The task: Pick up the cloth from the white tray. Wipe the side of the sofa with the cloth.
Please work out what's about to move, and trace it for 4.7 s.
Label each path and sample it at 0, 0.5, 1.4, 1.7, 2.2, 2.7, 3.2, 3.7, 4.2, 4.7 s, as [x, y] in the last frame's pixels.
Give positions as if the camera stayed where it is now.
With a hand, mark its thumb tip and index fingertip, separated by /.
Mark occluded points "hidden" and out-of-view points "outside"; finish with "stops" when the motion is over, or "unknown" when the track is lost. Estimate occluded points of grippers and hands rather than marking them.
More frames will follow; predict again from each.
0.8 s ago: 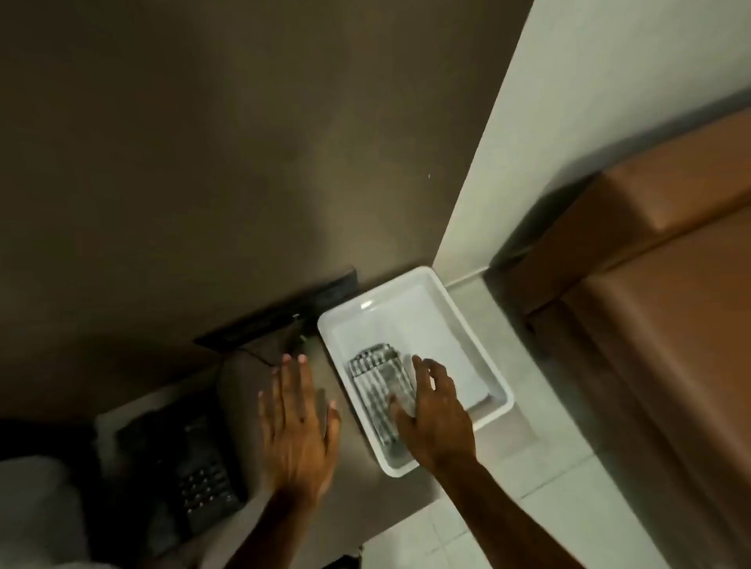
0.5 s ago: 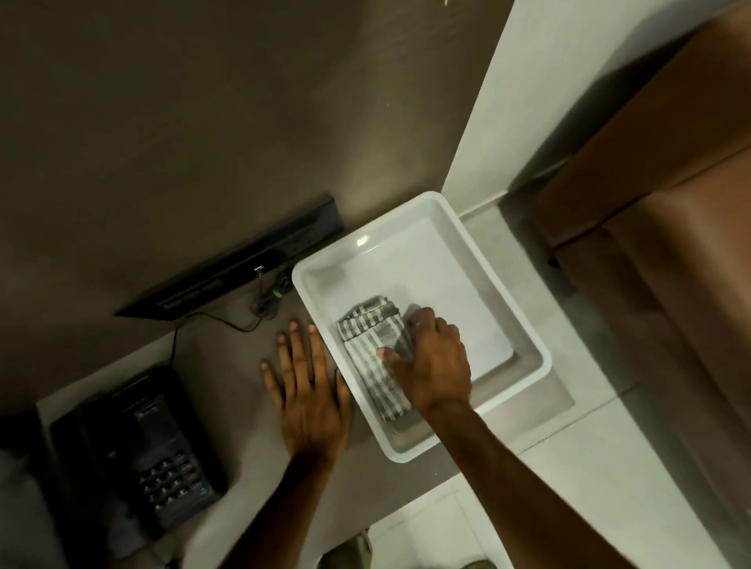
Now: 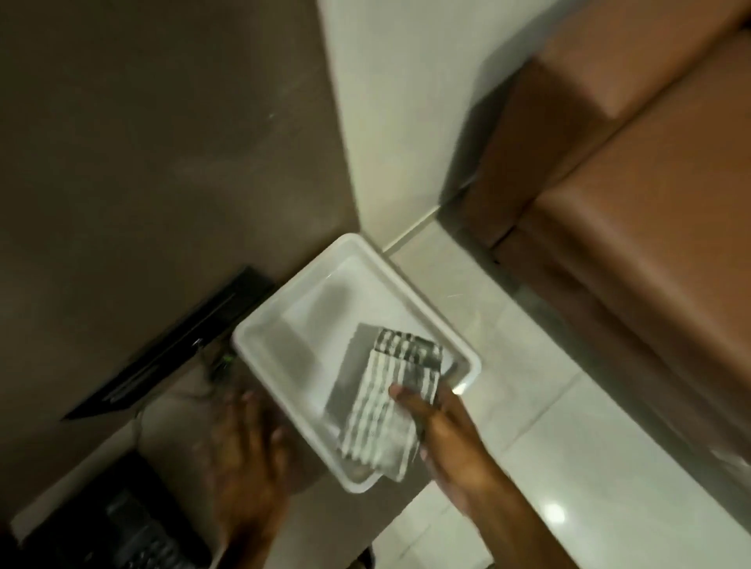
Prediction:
grey and white checkered cloth: [391, 402] outside [748, 492] outside outside outside outside outside outside outside
left hand: [266, 433]/[238, 403] outside outside outside outside outside outside outside outside outside
right hand: [393, 397]/[390, 371] outside outside/[718, 476] outside outside outside outside outside outside outside

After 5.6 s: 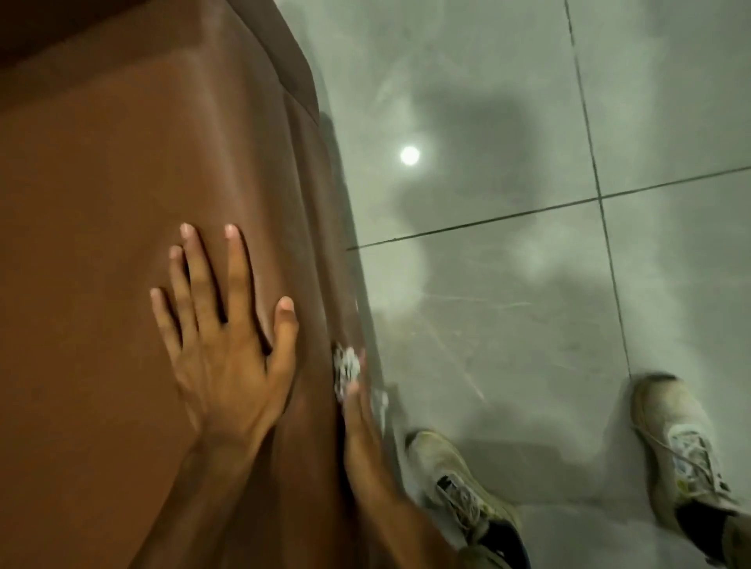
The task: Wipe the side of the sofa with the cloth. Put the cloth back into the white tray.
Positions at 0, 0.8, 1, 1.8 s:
grey and white checkered cloth: [349, 373] outside outside outside
left hand: [274, 302]/[220, 236] outside outside outside
right hand: [357, 359]/[359, 340] outside outside outside

